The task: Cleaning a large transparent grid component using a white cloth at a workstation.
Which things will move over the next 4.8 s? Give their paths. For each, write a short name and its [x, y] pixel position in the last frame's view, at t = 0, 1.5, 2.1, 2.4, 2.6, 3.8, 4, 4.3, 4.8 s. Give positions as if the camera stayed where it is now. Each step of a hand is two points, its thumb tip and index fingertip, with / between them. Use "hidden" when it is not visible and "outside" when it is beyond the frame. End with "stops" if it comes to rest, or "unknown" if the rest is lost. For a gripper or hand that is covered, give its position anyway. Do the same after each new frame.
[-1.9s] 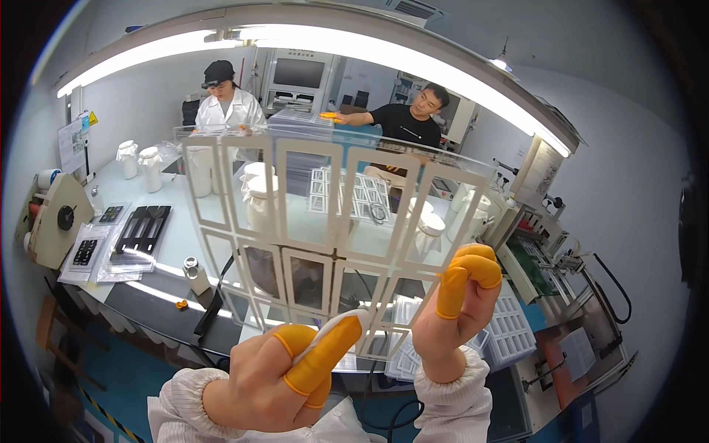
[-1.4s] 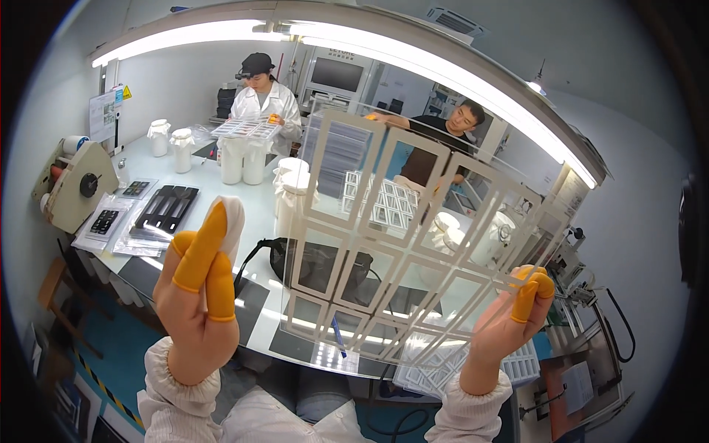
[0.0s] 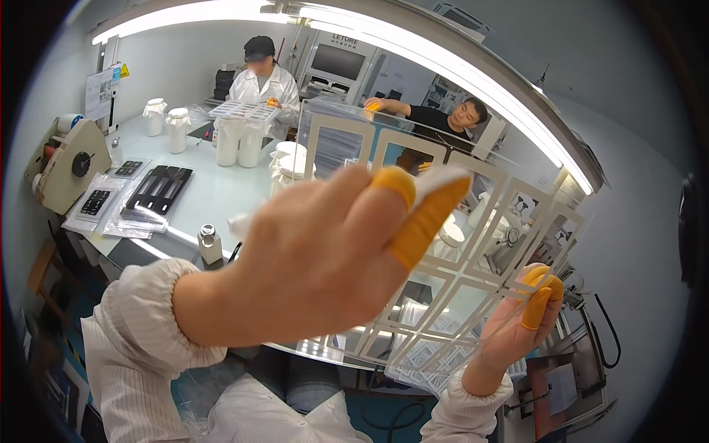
transparent panel with white grid: [430, 260] [427, 234] [443, 240] [434, 235] [437, 226] [437, 239] [434, 241] [426, 246] [436, 245]
white cloth: [432, 182] [456, 242] [418, 195] [449, 263] [451, 263] [396, 243] [382, 238] [362, 234] [315, 190]
left hand: [398, 227]/[426, 187] [434, 286]/[413, 277] [390, 254]/[402, 214] [425, 303]/[407, 288] [417, 309]/[403, 296] [356, 292]/[404, 248] [343, 292]/[393, 247] [330, 293]/[376, 246] [270, 269]/[303, 200]
right hand: [546, 299]/[549, 277] [550, 302]/[549, 287] [552, 304]/[551, 288] [557, 301]/[554, 281] [560, 297]/[559, 276] [545, 297]/[551, 282] [536, 299]/[544, 285] [531, 305]/[539, 291] [548, 303]/[553, 286]

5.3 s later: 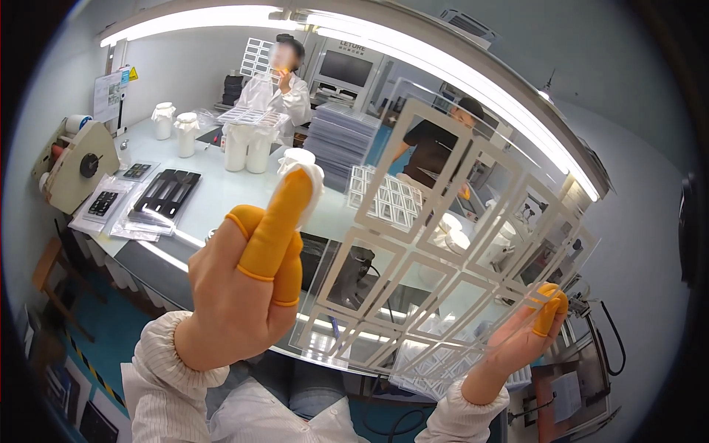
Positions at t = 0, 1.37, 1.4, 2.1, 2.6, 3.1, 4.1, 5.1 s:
transparent panel with white grid: [445, 260] [448, 268] [447, 269] [454, 251] [484, 235] [485, 220] [471, 221] [471, 225]
white cloth: [310, 183] [332, 146] [329, 147] [303, 149] [325, 159] [362, 197] [292, 238] [295, 221]
left hand: [288, 247]/[293, 202] [304, 197]/[348, 139] [303, 197]/[346, 140] [293, 205]/[311, 167] [285, 221]/[294, 192] [332, 245]/[358, 209] [343, 232]/[348, 213] [293, 182]/[309, 171]
right hand: [553, 311]/[558, 293] [550, 312]/[554, 291] [549, 310]/[553, 290] [560, 291]/[561, 275] [586, 264]/[579, 251] [591, 262]/[581, 253] [583, 271]/[581, 256] [588, 247]/[588, 234]

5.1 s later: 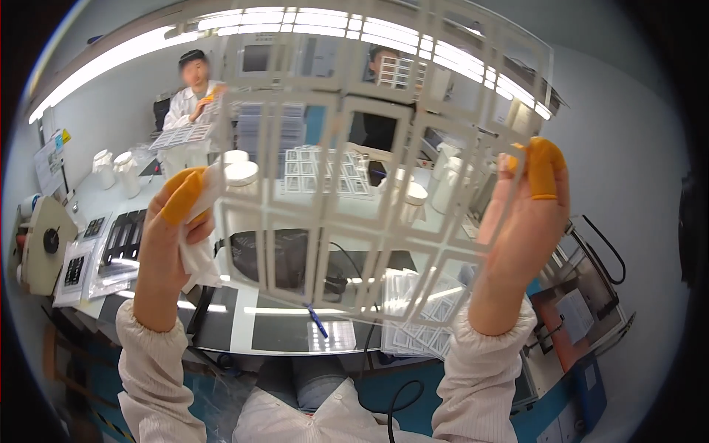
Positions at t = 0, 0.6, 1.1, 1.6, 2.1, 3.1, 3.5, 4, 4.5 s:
transparent panel with white grid: [366, 172] [391, 107] [403, 114] [392, 124] [370, 139] [403, 134] [385, 136] [375, 144] [357, 150]
white cloth: [202, 227] [240, 270] [303, 294] [280, 290] [268, 273] [298, 265] [308, 287] [294, 288] [290, 291]
left hand: [185, 192]/[202, 174] [258, 254]/[278, 234] [320, 327]/[336, 275] [297, 320]/[301, 258] [274, 281]/[302, 249] [309, 298]/[284, 289] [304, 316]/[301, 294] [318, 300]/[334, 258] [323, 299]/[325, 272]
right hand: [539, 158]/[535, 142] [560, 114]/[546, 115] [550, 113]/[536, 111] [537, 114]/[527, 108] [530, 125]/[519, 116] [553, 110]/[538, 107] [546, 111]/[533, 109] [531, 105]/[521, 105] [529, 110]/[513, 108]

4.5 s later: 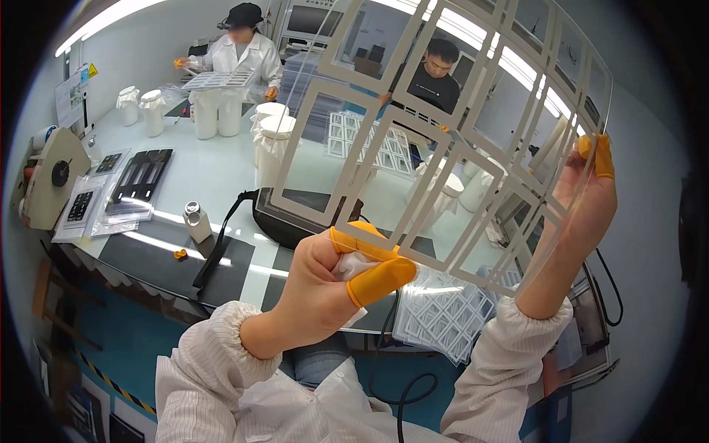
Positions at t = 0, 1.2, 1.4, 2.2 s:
transparent panel with white grid: [452, 133] [479, 130] [477, 131] [448, 133]
white cloth: [354, 268] [408, 281] [398, 302] [374, 278]
left hand: [395, 282]/[396, 252] [401, 303]/[403, 305] [409, 306]/[404, 278] [404, 286]/[409, 255]
right hand: [601, 146]/[586, 139] [624, 160]/[614, 150] [621, 159]/[612, 151] [613, 148]/[606, 138]

